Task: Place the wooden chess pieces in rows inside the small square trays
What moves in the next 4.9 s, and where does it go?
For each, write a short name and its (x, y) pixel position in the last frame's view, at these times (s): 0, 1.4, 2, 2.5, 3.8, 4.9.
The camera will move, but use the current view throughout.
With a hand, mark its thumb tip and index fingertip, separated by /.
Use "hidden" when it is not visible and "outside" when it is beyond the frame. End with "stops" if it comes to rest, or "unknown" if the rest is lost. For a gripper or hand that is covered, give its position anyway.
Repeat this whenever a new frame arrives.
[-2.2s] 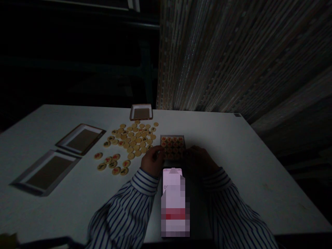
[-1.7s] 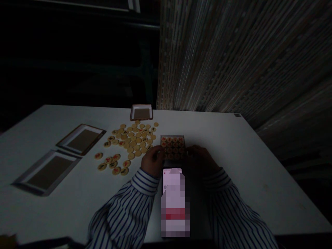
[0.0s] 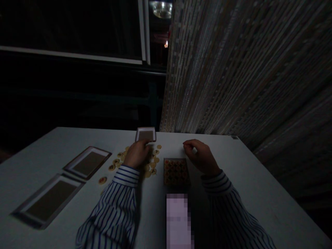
round wooden chess piece: hidden hidden (151, 148) (152, 143) (166, 145) (169, 145)
right hand: (185, 147)/(183, 146) (171, 142)/(169, 140) (172, 143)/(169, 140) (172, 143)/(170, 140) (170, 146)/(169, 144) (171, 149)/(168, 143)

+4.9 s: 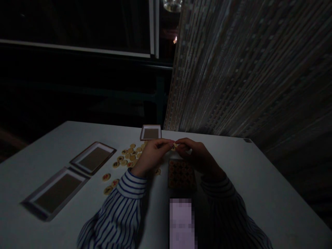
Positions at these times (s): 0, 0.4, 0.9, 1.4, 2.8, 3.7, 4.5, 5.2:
round wooden chess piece: (175, 146) (177, 148) (184, 156) (189, 163) hidden hidden hidden hidden
left hand: (174, 144)/(176, 143) (176, 144)/(176, 145) (183, 154)/(185, 153) (188, 162)/(189, 161) (170, 171)/(171, 169) (170, 176)/(172, 174) stops
right hand: (178, 150)/(175, 144) (180, 154)/(176, 145) (186, 162)/(184, 153) (192, 172)/(190, 162) (192, 179)/(190, 172) (187, 186)/(187, 183) (187, 187)/(186, 182) (187, 187)/(186, 180)

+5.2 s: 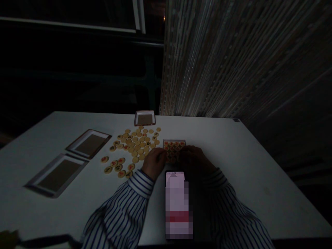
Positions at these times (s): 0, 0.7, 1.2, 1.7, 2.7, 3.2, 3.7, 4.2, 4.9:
right hand: (180, 161)/(180, 156) (180, 161)/(179, 158) (179, 162)/(178, 157) (179, 162)/(179, 158) (180, 162)/(178, 158) (182, 157)/(181, 154) (190, 150)/(189, 148) (187, 151)/(185, 153) (187, 151)/(184, 153)

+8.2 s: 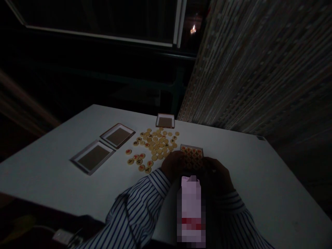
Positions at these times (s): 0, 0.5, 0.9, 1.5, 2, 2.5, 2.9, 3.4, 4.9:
right hand: (206, 164)/(203, 159) (206, 165)/(203, 160) (206, 165)/(203, 159) (193, 162)/(192, 161) (180, 162)/(178, 161) (169, 159)/(165, 158) (168, 159)/(164, 158) (167, 160)/(164, 159) (163, 152)/(161, 152)

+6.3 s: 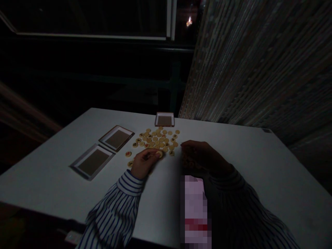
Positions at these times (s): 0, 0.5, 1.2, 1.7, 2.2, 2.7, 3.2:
left hand: (160, 154)/(159, 152) (163, 152)/(161, 149) (184, 150)/(182, 148) (183, 154)/(184, 152) (184, 153)/(186, 150) (184, 153)/(183, 152) (184, 155)/(184, 153)
right hand: (185, 149)/(181, 148) (191, 147)/(186, 144) (196, 146)/(191, 143) (191, 156)/(187, 152) (188, 157)/(187, 156) stops

